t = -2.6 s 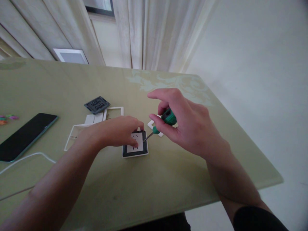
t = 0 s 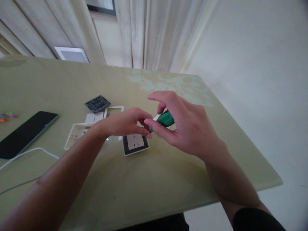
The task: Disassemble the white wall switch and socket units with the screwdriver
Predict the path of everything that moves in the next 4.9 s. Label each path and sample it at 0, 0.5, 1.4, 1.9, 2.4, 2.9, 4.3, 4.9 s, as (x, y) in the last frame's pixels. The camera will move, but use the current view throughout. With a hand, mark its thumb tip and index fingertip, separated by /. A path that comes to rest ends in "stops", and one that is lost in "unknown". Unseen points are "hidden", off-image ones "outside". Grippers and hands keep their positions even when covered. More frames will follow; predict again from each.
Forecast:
green-handled screwdriver: (160, 121) (163, 119) (169, 119) (169, 117) (168, 118) (169, 117) (195, 109) (211, 107)
left hand: (153, 134)/(151, 134) (153, 132)/(154, 131) (142, 132)/(141, 133) (142, 135)/(142, 136) (141, 138)/(142, 137) (141, 137)/(139, 137) (153, 122)/(153, 123) (136, 121)/(134, 118)
right hand: (151, 119)/(149, 99) (154, 116)/(152, 97) (162, 111)/(158, 93) (161, 112)/(158, 93) (160, 113)/(157, 92) (161, 112)/(158, 92) (183, 103)/(193, 75) (196, 102)/(215, 71)

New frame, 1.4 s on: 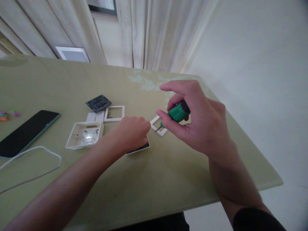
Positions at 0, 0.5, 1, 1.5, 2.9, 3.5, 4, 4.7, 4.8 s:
green-handled screwdriver: (170, 117) (170, 116) (170, 117) (171, 116) (197, 108) (213, 106) (143, 119) (138, 121) (134, 123)
white square socket back box: (137, 154) (137, 154) (137, 154) (137, 154) (137, 154) (137, 154) (142, 160) (141, 156) (141, 156)
left hand: (143, 131)/(142, 133) (143, 135)/(143, 135) (142, 137)/(142, 136) (142, 136)/(140, 136) (154, 121)/(154, 123) (137, 121)/(135, 118) (143, 155)/(141, 131) (142, 157)/(142, 135) (143, 157)/(142, 137)
right hand: (164, 110)/(160, 91) (163, 111)/(160, 92) (161, 112)/(159, 91) (163, 111)/(160, 91) (184, 102)/(195, 74) (198, 100)/(217, 70) (130, 125)/(135, 99) (133, 127)/(131, 98) (127, 131)/(123, 105)

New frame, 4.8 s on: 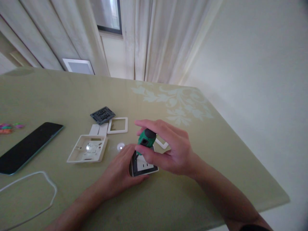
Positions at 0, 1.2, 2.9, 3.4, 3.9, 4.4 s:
green-handled screwdriver: (143, 143) (147, 154) hidden (144, 154) (138, 160) (145, 148)
white socket panel with dark rim: (144, 163) (145, 166) (141, 174) (147, 164) (146, 168) (146, 164)
white square socket back box: (146, 174) (145, 180) hidden (145, 183) stops
left hand: (146, 172)/(144, 150) (147, 175)/(148, 152) (145, 174)/(147, 156) (145, 177)/(147, 154) (144, 175)/(147, 156) (144, 177)/(146, 154)
right hand: (137, 151)/(134, 126) (142, 153)/(147, 148) (136, 180)/(128, 176) (129, 146)/(143, 143) (125, 162)/(120, 152) (126, 139)/(136, 131)

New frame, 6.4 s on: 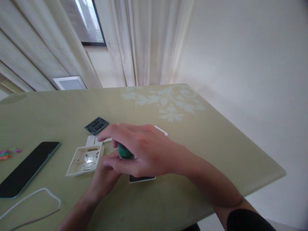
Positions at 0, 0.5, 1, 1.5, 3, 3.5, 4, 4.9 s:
green-handled screwdriver: (125, 152) (122, 153) (121, 148) (124, 149) (232, 94) (229, 98) (225, 100) (223, 102)
white socket panel with dark rim: (142, 178) (142, 178) (142, 172) (141, 171) (157, 139) (158, 138) stops
white square socket back box: hidden hidden (144, 180) (143, 182) (145, 168) stops
left hand: (133, 159)/(130, 159) (134, 160)/(131, 158) (140, 174)/(136, 156) (140, 180)/(140, 153) (163, 127)/(153, 139) (162, 124)/(152, 136) (165, 124)/(155, 133) (162, 129)/(157, 133)
right hand: (104, 164)/(97, 145) (106, 162)/(97, 144) (109, 160)/(100, 139) (109, 165)/(99, 135) (244, 64)/(259, 35) (268, 53)/(247, 39) (253, 62)/(241, 39) (259, 60)/(236, 42)

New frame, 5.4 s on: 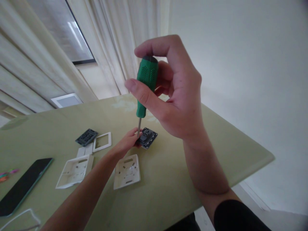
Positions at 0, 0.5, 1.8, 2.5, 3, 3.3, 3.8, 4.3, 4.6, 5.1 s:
green-handled screwdriver: (142, 105) (141, 106) (132, 113) (139, 121) (159, 124) (160, 126) (162, 147) (147, 168) (152, 157) (167, 126)
white socket panel with dark rim: (147, 138) (149, 143) (110, 155) (104, 154) stops
white square socket back box: (127, 171) (127, 171) (127, 171) (117, 168) (116, 150) (119, 149) (122, 150) (125, 150) stops
left hand: (146, 133)/(145, 134) (149, 137)/(149, 137) (93, 174)/(108, 162) (135, 169)/(140, 159) (127, 164)/(132, 158) (126, 165)/(131, 158) (127, 164)/(132, 158) (127, 162)/(131, 158) (128, 161)/(131, 156) (150, 154)/(157, 146)
right hand: (127, 76)/(138, 59) (129, 83)/(137, 60) (114, 100)/(122, 74) (138, 117)/(149, 105) (164, 127)/(165, 121) (166, 122)/(165, 122) (159, 129)/(156, 131) (147, 177)/(145, 155) (149, 160)/(145, 152) (164, 121)/(162, 121)

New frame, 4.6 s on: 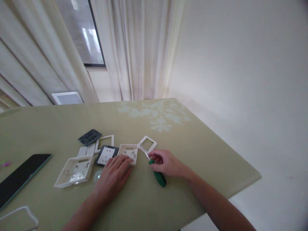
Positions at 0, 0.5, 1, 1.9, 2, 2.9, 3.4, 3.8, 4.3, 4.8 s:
green-handled screwdriver: (153, 164) (169, 136) (177, 142) (165, 137) (167, 138) (156, 139) (158, 138) (159, 138) (161, 135) (163, 137)
white square socket back box: (128, 153) (126, 154) (126, 154) (130, 154) (131, 154) (130, 154) (130, 155) (132, 160) stops
white square cover frame: (147, 144) (147, 144) (137, 139) (129, 139) stops
left hand: (129, 166)/(132, 161) (150, 162)/(157, 154) (151, 150)/(151, 142) (132, 168)/(134, 155) (130, 168)/(133, 156) (127, 167)/(131, 156) (127, 167)/(133, 163) (130, 169)/(136, 169) stops
right hand: (151, 167)/(147, 159) (167, 131)/(164, 130) (160, 139)/(164, 136) (165, 135)/(164, 134) (166, 135)/(167, 135) (164, 146)/(158, 143) (165, 144)/(160, 143) (166, 141)/(164, 141) (168, 137)/(167, 138) (171, 133)/(173, 139)

